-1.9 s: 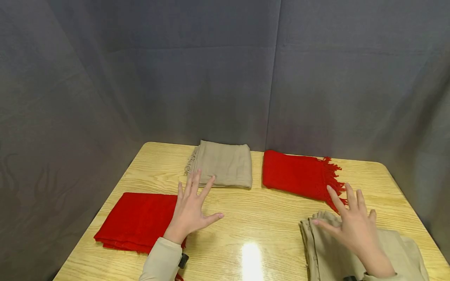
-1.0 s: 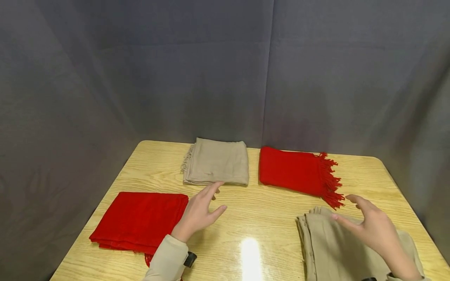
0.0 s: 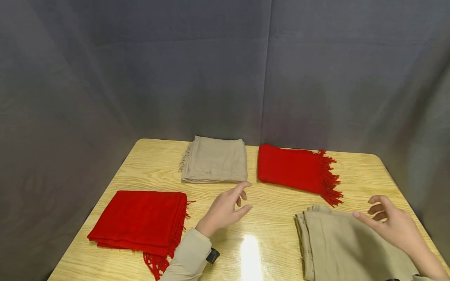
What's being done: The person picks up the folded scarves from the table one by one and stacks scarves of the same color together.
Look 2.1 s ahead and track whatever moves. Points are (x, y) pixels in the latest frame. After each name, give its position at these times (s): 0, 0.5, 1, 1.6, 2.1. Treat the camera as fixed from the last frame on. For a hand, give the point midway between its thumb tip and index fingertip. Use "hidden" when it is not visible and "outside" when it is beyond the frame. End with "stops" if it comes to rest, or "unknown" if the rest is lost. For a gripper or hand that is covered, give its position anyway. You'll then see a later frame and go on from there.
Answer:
left hand: (251, 193) (257, 184) (259, 171) (263, 158) (265, 152)
right hand: (354, 206) (348, 193) (341, 179) (339, 165) (337, 161)

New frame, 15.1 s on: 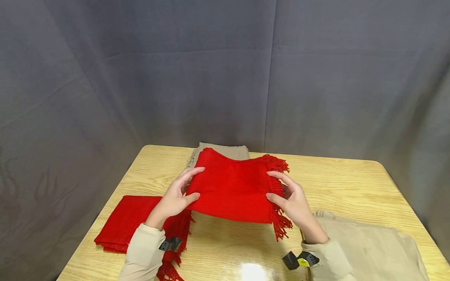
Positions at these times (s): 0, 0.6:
folded red fringed scarf: (236, 190) (224, 189)
left hand: (205, 179) (195, 177)
right hand: (265, 182) (254, 182)

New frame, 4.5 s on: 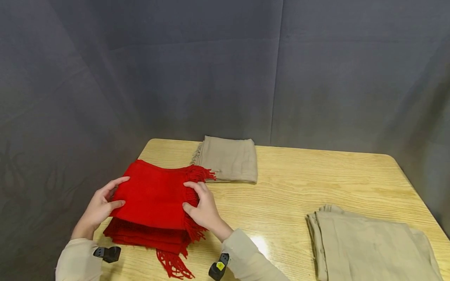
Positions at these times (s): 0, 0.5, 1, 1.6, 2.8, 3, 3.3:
folded red fringed scarf: (155, 197) (153, 198) (152, 200) (149, 201) (150, 207) stops
left hand: (135, 186) (133, 188) (133, 189) (129, 191) (129, 198) (129, 201) (130, 202)
right hand: (187, 191) (185, 191) (185, 193) (180, 193) (180, 200) (181, 201) (183, 202)

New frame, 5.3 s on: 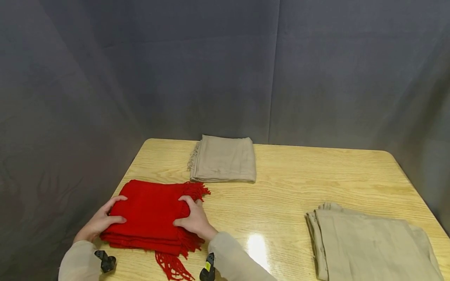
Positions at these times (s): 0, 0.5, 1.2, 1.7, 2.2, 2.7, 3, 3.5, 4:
folded red fringed scarf: (150, 210) (150, 208) (150, 205) (151, 203) (155, 200) (159, 196) (163, 194) (169, 190) (177, 186)
folded red fringed scarf: (147, 243) (146, 241) (145, 239) (147, 238) (151, 235) (156, 231) (159, 229) (166, 225) (174, 221)
left hand: (134, 203) (134, 202) (132, 198) (134, 195) (137, 192) (141, 189) (144, 187) (150, 184) (157, 180)
right hand: (180, 207) (180, 205) (180, 200) (182, 198) (187, 194) (191, 191) (194, 189) (201, 185) (208, 181)

